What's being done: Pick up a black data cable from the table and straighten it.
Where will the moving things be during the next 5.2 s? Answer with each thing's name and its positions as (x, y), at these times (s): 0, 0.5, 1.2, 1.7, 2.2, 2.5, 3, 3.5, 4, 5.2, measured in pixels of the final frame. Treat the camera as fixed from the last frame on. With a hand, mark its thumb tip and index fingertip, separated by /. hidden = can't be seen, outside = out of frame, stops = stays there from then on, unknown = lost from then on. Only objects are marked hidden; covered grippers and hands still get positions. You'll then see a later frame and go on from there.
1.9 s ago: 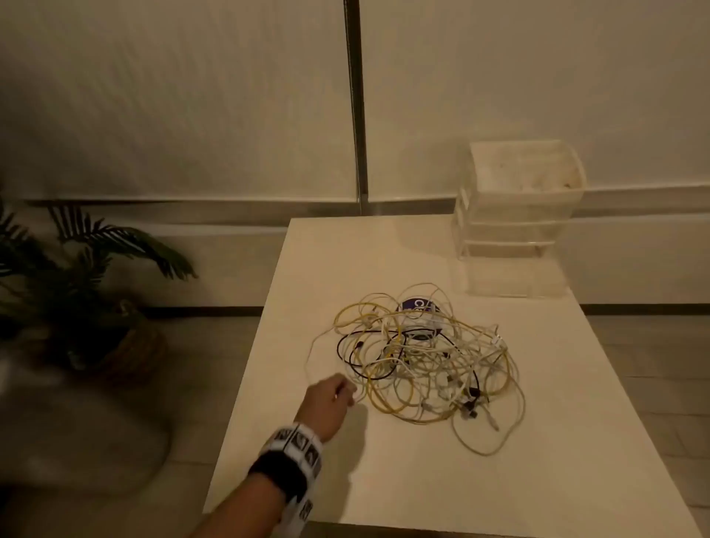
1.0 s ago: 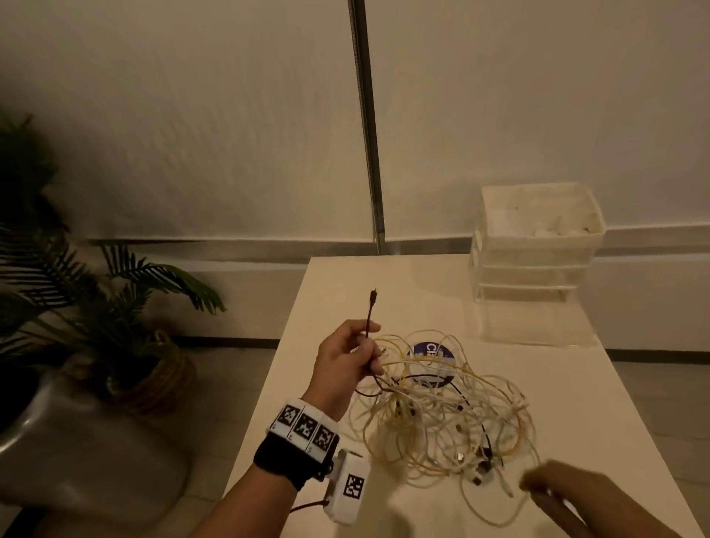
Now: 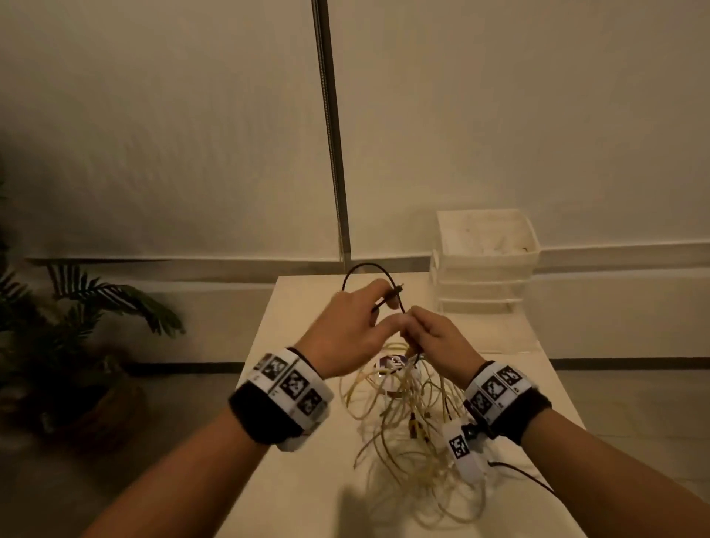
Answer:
black data cable: (390, 278) (405, 291) (403, 239) (372, 224) (380, 229) (382, 250) (372, 281) (360, 282) (367, 282) hidden
tangle of white and yellow cables: (410, 427) (406, 404) (407, 411) (410, 406) (413, 427) (420, 423) (416, 410) (411, 403) (417, 407) (409, 440)
left hand: (411, 316)/(398, 309) (402, 265)/(399, 275) (385, 235)/(388, 206) (410, 278)/(403, 282) (381, 171)/(376, 172) (425, 300)/(435, 291) (420, 292)/(411, 303) (408, 289)/(403, 307) (406, 295)/(398, 311) unknown
right hand: (405, 318)/(405, 336) (404, 316)/(399, 326) (411, 300)/(402, 312) (408, 302)/(405, 315) (416, 333)/(420, 356) (412, 331)/(426, 333) (422, 306)/(413, 320) (427, 358)/(418, 332) (427, 337)/(427, 346) unknown

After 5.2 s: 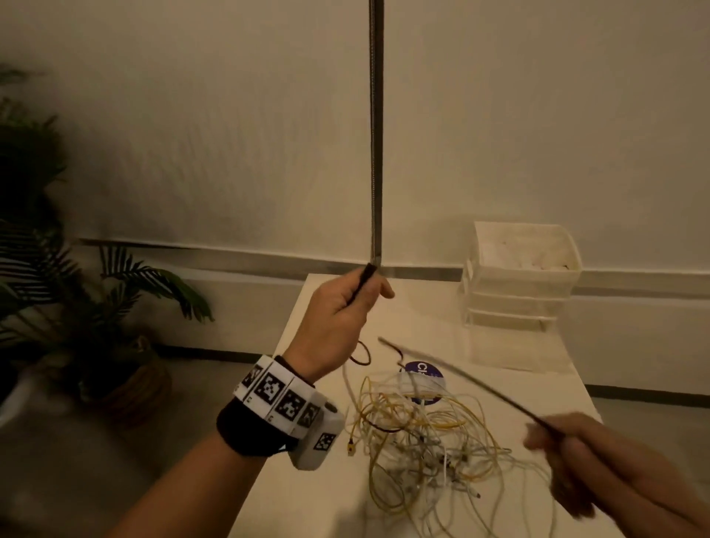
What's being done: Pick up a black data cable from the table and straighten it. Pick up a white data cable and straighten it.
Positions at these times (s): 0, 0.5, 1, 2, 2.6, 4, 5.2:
black data cable: hidden hidden hidden (289, 401) outside (345, 509) (360, 482)
white data cable: hidden hidden outside (383, 502) (497, 488) (443, 277) (493, 333)
tangle of white and yellow cables: (427, 449) (427, 449) (427, 449) (427, 449) (427, 449) (428, 446) (442, 431)

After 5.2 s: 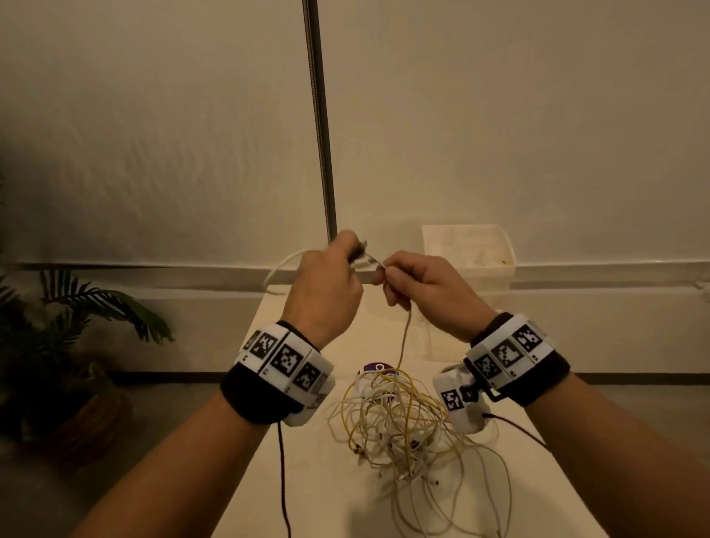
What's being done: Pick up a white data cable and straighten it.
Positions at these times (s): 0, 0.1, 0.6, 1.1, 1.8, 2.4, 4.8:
black data cable: (282, 471) (285, 469) (259, 488) (268, 471) (263, 464) (252, 501) hidden
white data cable: (406, 322) (366, 264) (330, 242) (339, 274) (331, 264) (278, 254) hidden
tangle of white and yellow cables: (397, 427) (390, 425) (387, 408) (374, 442) (371, 430) (382, 417) (375, 460)
left hand: (346, 264)/(363, 258) (323, 236)/(340, 229) (353, 315)/(394, 255) (289, 221)/(301, 216) (276, 205)/(291, 198) (346, 302)/(367, 278) unknown
right hand: (388, 267)/(378, 283) (379, 305)/(371, 323) (376, 284)/(371, 302) (371, 340)/(366, 360) (361, 342)/(354, 361) (360, 307)/(357, 327) unknown

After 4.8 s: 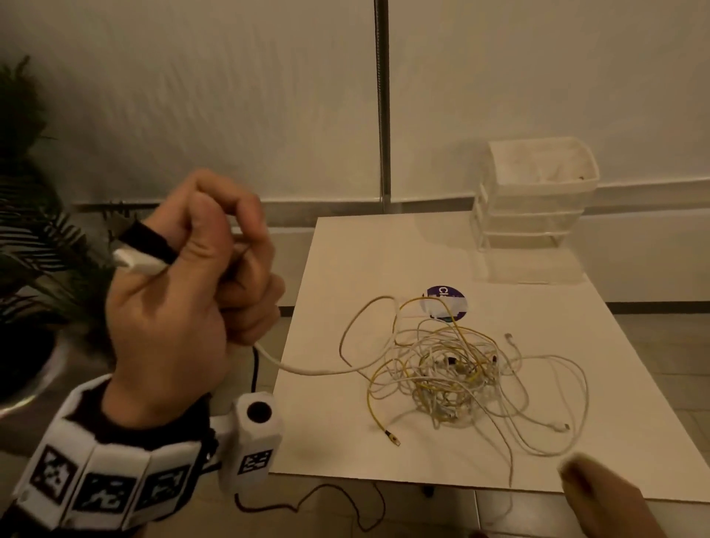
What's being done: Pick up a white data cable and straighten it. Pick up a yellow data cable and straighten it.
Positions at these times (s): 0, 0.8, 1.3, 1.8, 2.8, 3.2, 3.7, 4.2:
black data cable: hidden (228, 495) (312, 451) (340, 448) (479, 305) (411, 355) (463, 302) (476, 335)
white data cable: hidden (317, 388) (320, 421) (360, 405) (522, 234) (461, 317) (432, 306) (457, 334)
yellow data cable: (375, 388) (375, 388) (377, 371) (402, 360) (556, 178) (607, 249) (501, 104) (580, 204)

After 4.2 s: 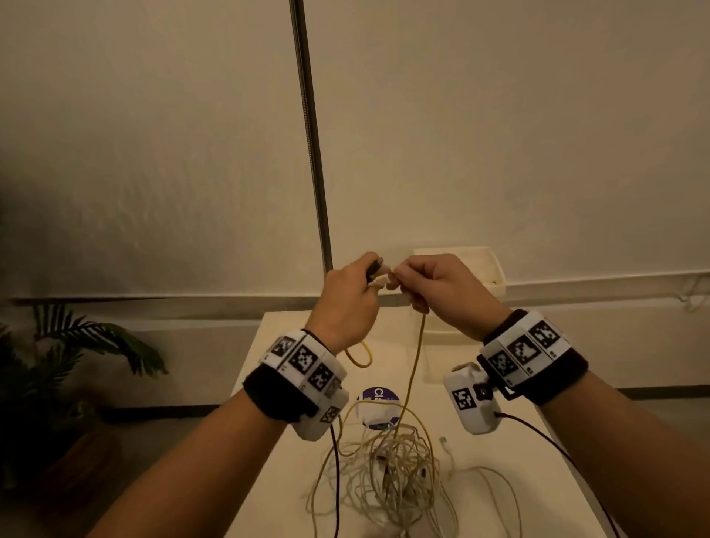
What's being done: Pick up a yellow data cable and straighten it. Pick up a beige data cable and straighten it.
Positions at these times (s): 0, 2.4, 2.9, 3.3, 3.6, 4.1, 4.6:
black data cable: (337, 477) hidden outside (329, 531) (352, 510) (346, 458) (257, 478)
white data cable: (318, 477) hidden outside (347, 516) (367, 499) hidden hidden
yellow data cable: (419, 344) hidden outside (361, 496) (395, 482) (356, 415) (305, 365)
beige data cable: (448, 473) (448, 473) (448, 473) (439, 465) (456, 422) (394, 324) (355, 340)

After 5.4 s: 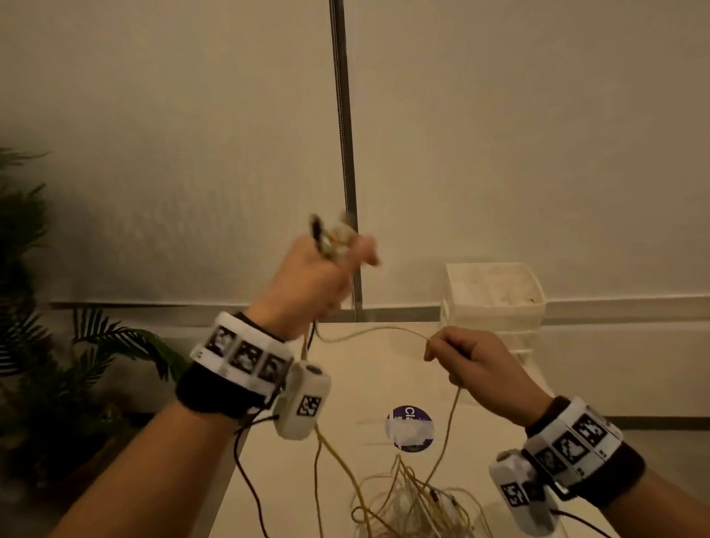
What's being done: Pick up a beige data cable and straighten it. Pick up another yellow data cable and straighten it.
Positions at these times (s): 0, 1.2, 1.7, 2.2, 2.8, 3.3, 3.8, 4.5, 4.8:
black data cable: (246, 477) (317, 473) (328, 464) (323, 476) (288, 491) outside outside outside outside
white data cable: (317, 477) (341, 469) (364, 466) (353, 472) (328, 486) outside outside outside outside
yellow data cable: (346, 471) (372, 457) (382, 449) (375, 462) (357, 474) outside outside outside outside
beige data cable: (416, 333) (446, 261) (415, 279) (408, 238) (397, 313) (349, 475) outside outside (408, 501)
yellow data cable with black plug: (410, 488) (410, 488) (410, 488) (410, 488) (410, 488) (410, 488) (410, 488) (433, 515) (486, 441)
tangle of white and yellow cables: (416, 510) (416, 510) (416, 510) (416, 510) (416, 510) (416, 510) (416, 510) (412, 531) (441, 508)
left hand: (375, 234)/(371, 265) (371, 260)/(361, 233) (369, 247)/(392, 254) (379, 268)/(380, 199) (348, 271)/(364, 285) (354, 320)/(359, 345) (401, 376)/(411, 399) (369, 386)/(370, 405) (413, 344)/(404, 360)
right hand: (432, 345)/(428, 365) (452, 281)/(440, 299) (431, 301)/(415, 314) (434, 293)/(423, 312) (464, 373)/(454, 399) unknown

